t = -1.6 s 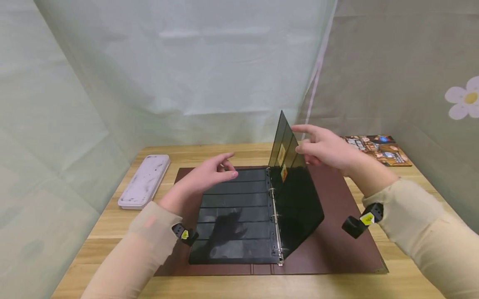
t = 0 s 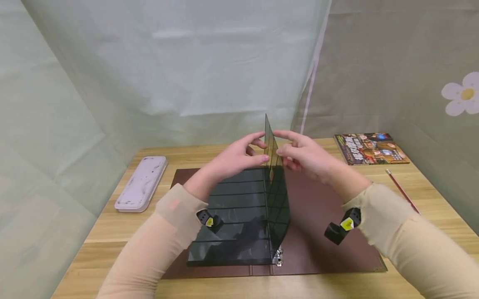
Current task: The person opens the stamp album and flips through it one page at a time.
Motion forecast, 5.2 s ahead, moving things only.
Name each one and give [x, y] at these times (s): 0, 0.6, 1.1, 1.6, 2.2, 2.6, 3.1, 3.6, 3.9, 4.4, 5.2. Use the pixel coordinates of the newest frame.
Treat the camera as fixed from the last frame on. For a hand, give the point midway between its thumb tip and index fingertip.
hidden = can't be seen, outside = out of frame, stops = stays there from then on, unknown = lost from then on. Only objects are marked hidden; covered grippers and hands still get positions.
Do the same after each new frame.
black stamp album page: [277, 191] [273, 191] [270, 191] [268, 192] [263, 193] [260, 196] [255, 197] [248, 198] [246, 198] [239, 200] [233, 205]
left hand: [260, 144] [265, 141] [264, 139] [262, 142] [253, 142] [246, 144] [234, 146] [224, 151] [221, 153] [212, 159] [201, 170]
right hand: [266, 141] [267, 141] [264, 143] [269, 146] [281, 153] [292, 161] [301, 167] [311, 176] [314, 179] [318, 181] [321, 188]

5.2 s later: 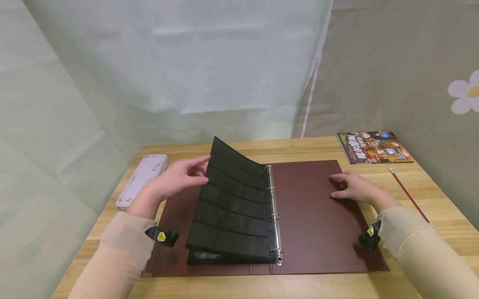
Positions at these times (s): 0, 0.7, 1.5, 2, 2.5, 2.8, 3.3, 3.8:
black stamp album page: [234, 203] [233, 210] [233, 213] stops
left hand: [201, 168] [194, 183] [193, 193] [194, 196] stops

